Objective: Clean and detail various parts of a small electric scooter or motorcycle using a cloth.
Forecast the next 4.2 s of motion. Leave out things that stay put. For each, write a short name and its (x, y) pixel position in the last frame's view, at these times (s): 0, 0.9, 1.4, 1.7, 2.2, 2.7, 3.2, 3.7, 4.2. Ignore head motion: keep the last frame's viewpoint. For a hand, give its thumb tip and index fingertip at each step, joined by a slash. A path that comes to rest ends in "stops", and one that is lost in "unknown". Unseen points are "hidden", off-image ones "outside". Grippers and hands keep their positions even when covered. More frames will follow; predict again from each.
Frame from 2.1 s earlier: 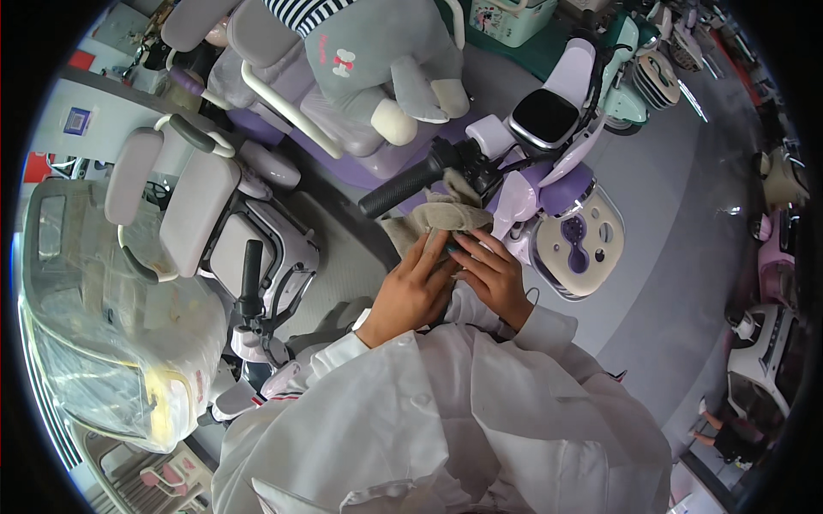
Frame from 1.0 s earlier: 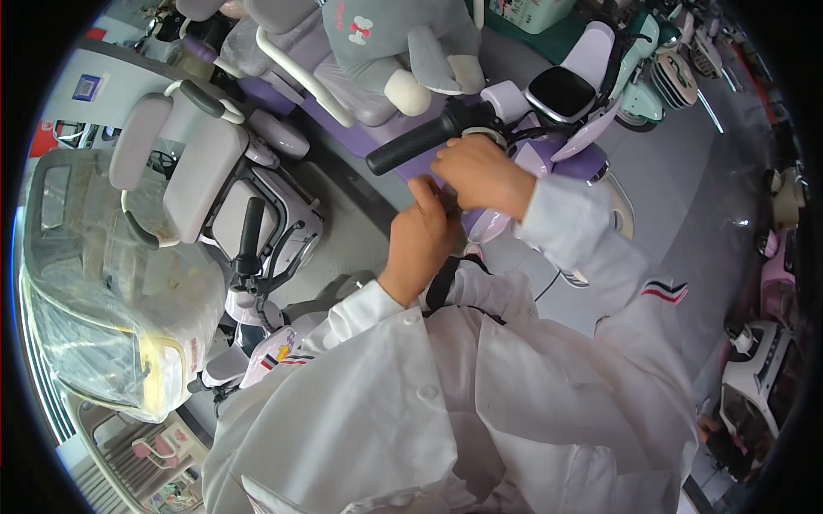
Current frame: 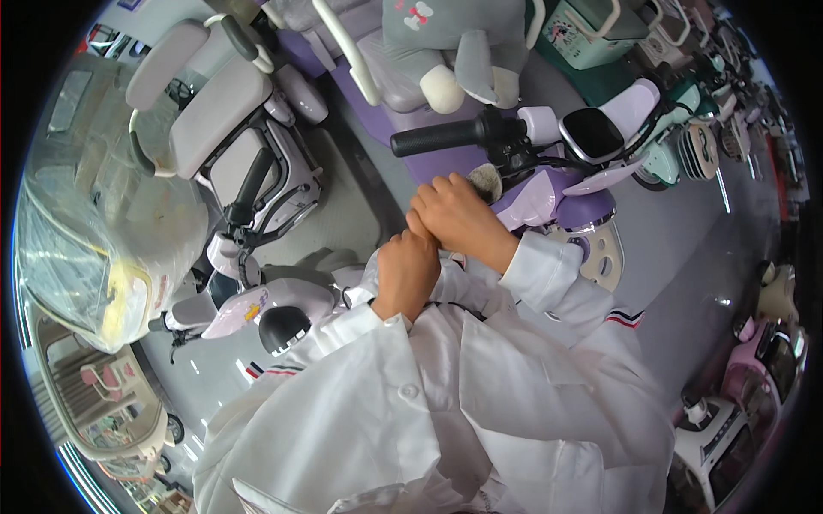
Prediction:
gray-beige cleaning cloth: (481, 184) (504, 176) (501, 178) (508, 172) (509, 178) (472, 176) (491, 184) (497, 181) hidden
left hand: (429, 240)/(415, 227) (442, 230)/(434, 213) (433, 241)/(428, 224) (443, 229)/(438, 212) (437, 234)/(434, 223) (458, 200)/(458, 190) (423, 240)/(422, 233) (423, 238)/(422, 228) (455, 199)/(454, 195)
right hand: (429, 218)/(432, 213) (445, 206)/(447, 199) (438, 213)/(442, 210) (447, 203)/(450, 201) (444, 207)/(447, 204) (466, 177)/(467, 175) (430, 209)/(435, 210) (436, 209)/(434, 205) (468, 182)/(466, 181)

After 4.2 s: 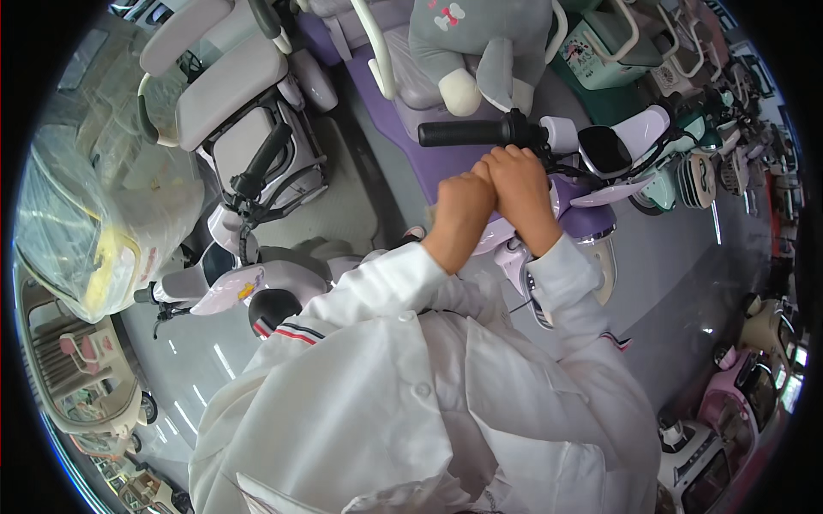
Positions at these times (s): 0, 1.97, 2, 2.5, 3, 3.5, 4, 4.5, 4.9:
gray-beige cleaning cloth: hidden (472, 111) (471, 116) (434, 165) (443, 165) (453, 163) (413, 167) (416, 267) (494, 263)
left hand: (469, 195)/(469, 191) (445, 107)/(460, 54) (454, 133)/(466, 76) (435, 156)/(429, 127) (445, 147)/(443, 129) (451, 147)/(454, 128) (391, 206)/(390, 183) (424, 260)/(436, 245) (486, 282)/(478, 265)
right hand: (486, 180)/(483, 178) (519, 84)/(526, 55) (514, 89)/(521, 54) (453, 142)/(442, 124) (457, 143)/(450, 124) (466, 144)/(460, 125) (407, 187)/(399, 171) (423, 280)/(420, 229) (500, 273)/(495, 253)

